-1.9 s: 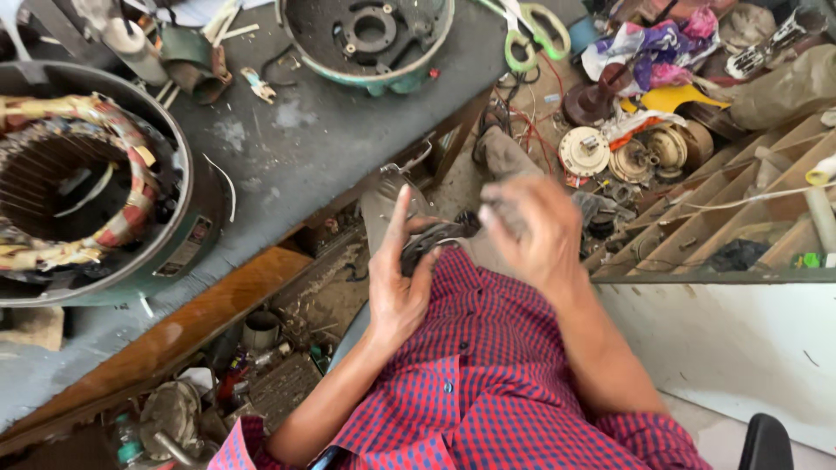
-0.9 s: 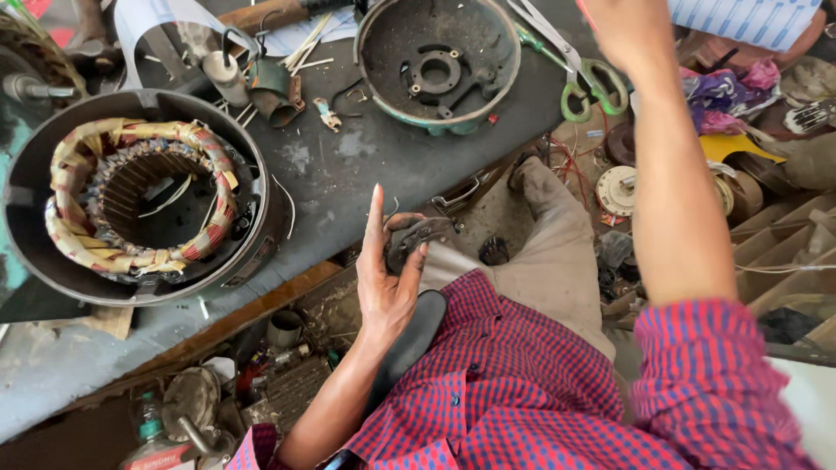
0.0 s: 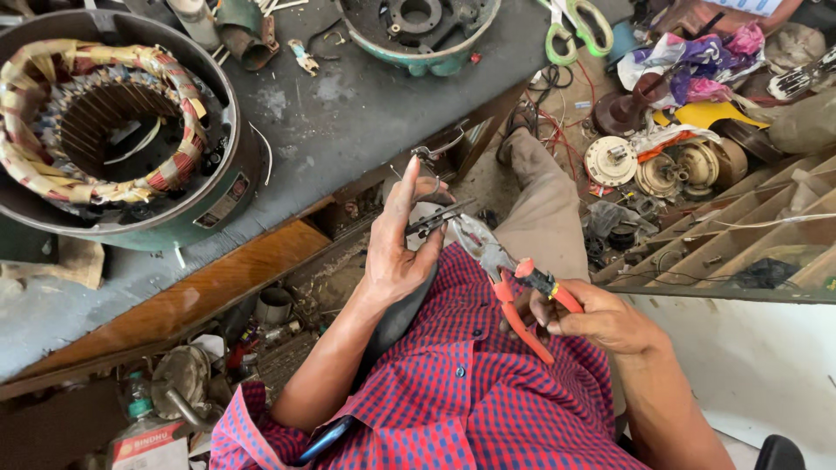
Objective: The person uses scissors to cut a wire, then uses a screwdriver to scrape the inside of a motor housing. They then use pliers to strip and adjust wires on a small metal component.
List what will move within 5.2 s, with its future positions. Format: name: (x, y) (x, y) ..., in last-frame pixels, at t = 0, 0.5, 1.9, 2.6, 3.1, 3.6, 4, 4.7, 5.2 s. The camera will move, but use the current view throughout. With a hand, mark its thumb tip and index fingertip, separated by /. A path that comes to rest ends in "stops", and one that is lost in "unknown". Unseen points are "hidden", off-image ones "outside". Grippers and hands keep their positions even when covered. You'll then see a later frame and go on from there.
curved dark metal switch plate with wires: (435, 218) (437, 222) (438, 221) (417, 195) (431, 201) (435, 205) (433, 217) (424, 204) (417, 204)
red-handled pliers: (511, 278) (516, 278) (513, 274) (529, 351) (522, 247) (518, 242) (519, 258) (506, 250) (498, 240)
left hand: (436, 231)/(413, 157) (441, 233)/(429, 170) (438, 232)/(427, 160) (426, 208)/(375, 137) (433, 216)/(393, 138) (438, 219)/(410, 140) (433, 225)/(433, 152) (425, 218)/(401, 140) (422, 213)/(395, 142)
right hand: (559, 325)/(541, 314) (557, 327)/(544, 315) (534, 310)/(528, 280) (567, 375)/(521, 363) (551, 281)/(543, 248) (546, 271)/(538, 243) (556, 295)/(544, 288) (535, 290)/(526, 261) (524, 273)/(518, 241)

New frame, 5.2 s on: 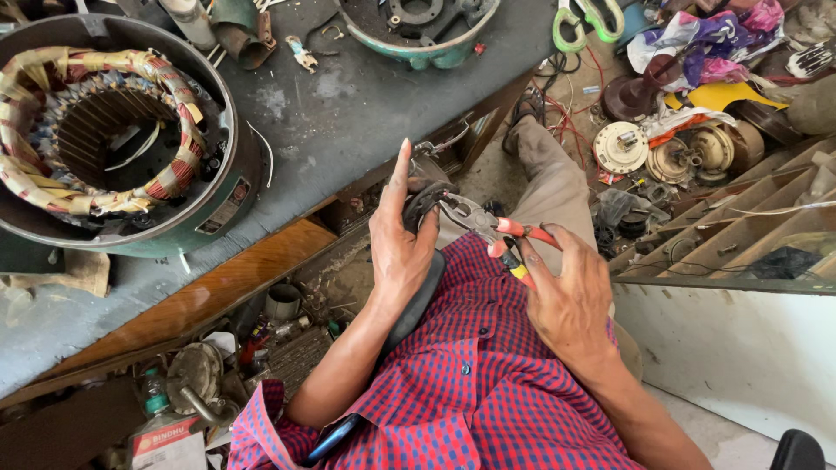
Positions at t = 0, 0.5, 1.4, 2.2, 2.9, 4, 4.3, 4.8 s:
curved dark metal switch plate with wires: (423, 202) (425, 202) (434, 206) (443, 229) (427, 232) (395, 244) (397, 242) (429, 242)
red-handled pliers: (506, 240) (503, 244) (519, 264) (535, 273) (554, 258) (543, 48) stops
left hand: (429, 212)/(402, 140) (430, 210)/(399, 140) (434, 217)/(401, 145) (445, 248)/(420, 171) (417, 248)/(396, 176) (380, 226)/(412, 180) (372, 226)/(414, 180) (412, 258)/(417, 189)
right hand: (531, 274)/(526, 241) (517, 275)/(517, 250) (540, 300)/(522, 289) (571, 298)/(551, 276) (594, 274)/(568, 250) (433, 238)/(428, 219) (426, 246)/(419, 231) (452, 248)/(445, 234)

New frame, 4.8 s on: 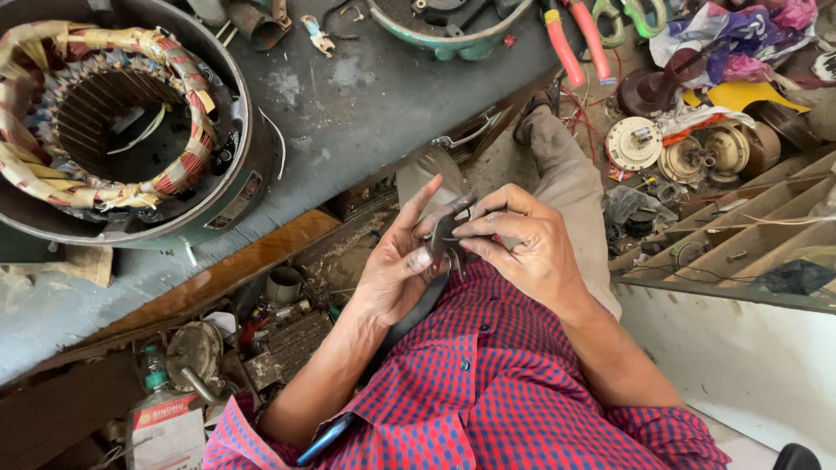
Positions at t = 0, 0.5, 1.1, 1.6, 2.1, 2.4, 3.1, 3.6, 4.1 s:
curved dark metal switch plate with wires: (445, 236) (453, 245) (449, 251) (461, 253) (472, 252) (473, 257) (478, 256) (477, 254) (492, 265)
left hand: (429, 253)/(434, 179) (445, 279)/(434, 171) (450, 291)/(426, 170) (470, 303)/(434, 174) (475, 300)/(450, 178) (482, 305)/(449, 180) (490, 303)/(456, 180) (486, 299)/(458, 182) (503, 311)/(475, 185)
right hand: (468, 243)/(462, 228) (474, 254)/(472, 237) (474, 259)/(467, 244) (492, 269)/(485, 258) (490, 265)/(493, 252) (490, 272)/(495, 256) (494, 272)/(496, 262) (509, 283)/(495, 267) (518, 274)/(519, 261)

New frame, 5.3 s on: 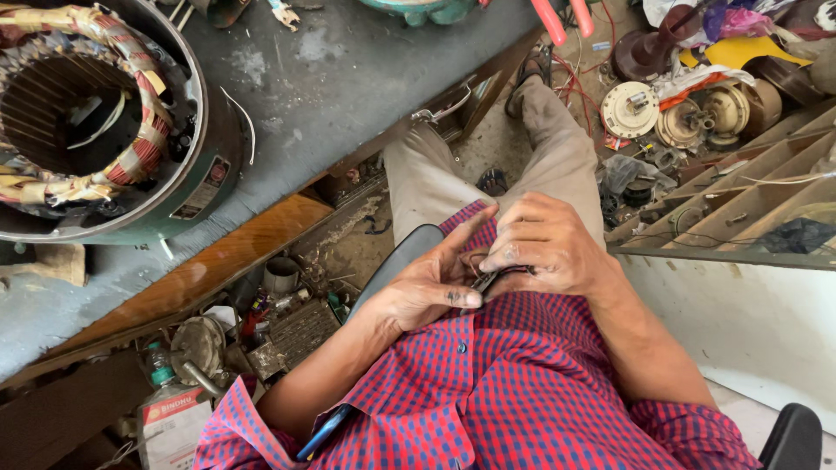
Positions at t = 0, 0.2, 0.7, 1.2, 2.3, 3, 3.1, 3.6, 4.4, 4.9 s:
curved dark metal switch plate with wires: (486, 279) (487, 282) (492, 305) (481, 267) (487, 254) (491, 248) (492, 247) (495, 246) (484, 224) (488, 235)
left hand: (480, 304)/(491, 208) (479, 307)/(487, 204) (483, 337)/(492, 208) (484, 306)/(473, 180) (481, 273)/(496, 199) (488, 275)/(496, 202) (489, 276)/(496, 200) (494, 279)/(510, 213) (485, 262)/(461, 166) (485, 243)/(473, 162)
right hand: (495, 302)/(490, 268) (491, 300)/(499, 267) (504, 318)/(491, 295) (510, 253)/(507, 228) (523, 252)/(538, 221) (518, 251)/(512, 234) (523, 252)/(513, 244) (519, 253)/(521, 226) (530, 241)/(533, 233) (523, 245)/(528, 222)

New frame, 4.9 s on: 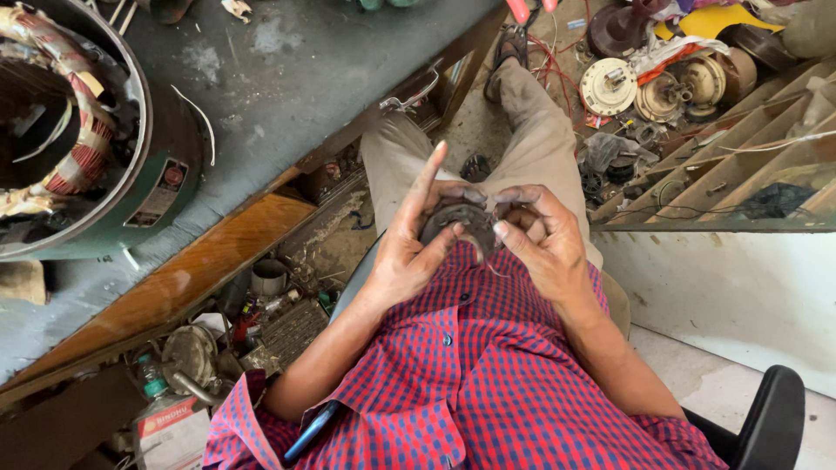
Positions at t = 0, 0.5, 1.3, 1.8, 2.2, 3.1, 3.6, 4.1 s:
curved dark metal switch plate with wires: (462, 222) (464, 224) (448, 219) (451, 233) (451, 231) (443, 222) (416, 208) (405, 201)
red-handled pliers: (530, 7) (530, 7) (530, 7) (530, 7) (530, 7) (530, 7) (530, 7) outside
left hand: (460, 231)/(439, 148) (460, 223)/(432, 145) (437, 228)/(440, 166) (446, 231)/(455, 182) (459, 248)/(458, 182) (446, 243)/(450, 176) (430, 224)/(395, 153) (411, 217)/(369, 141)
right hand: (500, 229)/(503, 206) (503, 226)/(512, 206) (489, 235)/(506, 218) (497, 264)/(489, 259) (498, 251)/(509, 223) (487, 234)/(489, 216) (506, 96)/(522, 64) outside

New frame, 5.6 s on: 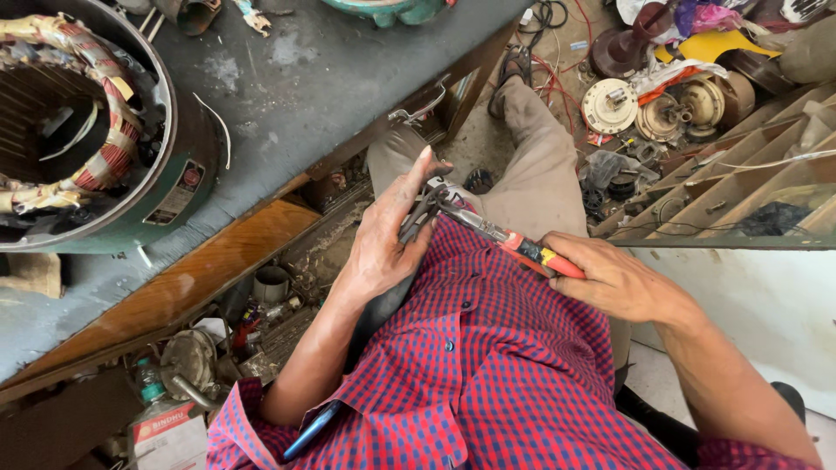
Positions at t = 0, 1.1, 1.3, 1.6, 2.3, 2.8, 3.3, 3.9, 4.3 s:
curved dark metal switch plate with wires: (423, 210) (420, 199) (424, 200) (424, 199) (429, 206) (425, 204) (427, 207) (441, 220) (430, 212)
red-handled pliers: (515, 243) (532, 223) (539, 222) (540, 229) (524, 270) (522, 268) (529, 258) (548, 246) (540, 232)
left hand: (428, 223)/(426, 146) (423, 221)/(402, 123) (423, 225)/(410, 127) (424, 223)/(407, 127) (427, 228)/(411, 129) (422, 229)/(409, 130) (425, 228)/(412, 125) (432, 243)/(447, 146) (435, 234)/(426, 136)
right hand: (557, 287)/(560, 263) (565, 243)/(567, 214) (583, 233)/(578, 208) (585, 260)/(569, 227) (586, 312)/(534, 293) (580, 315)/(548, 305) (577, 303)/(539, 292) (595, 284)/(579, 261) (583, 264)/(583, 239)

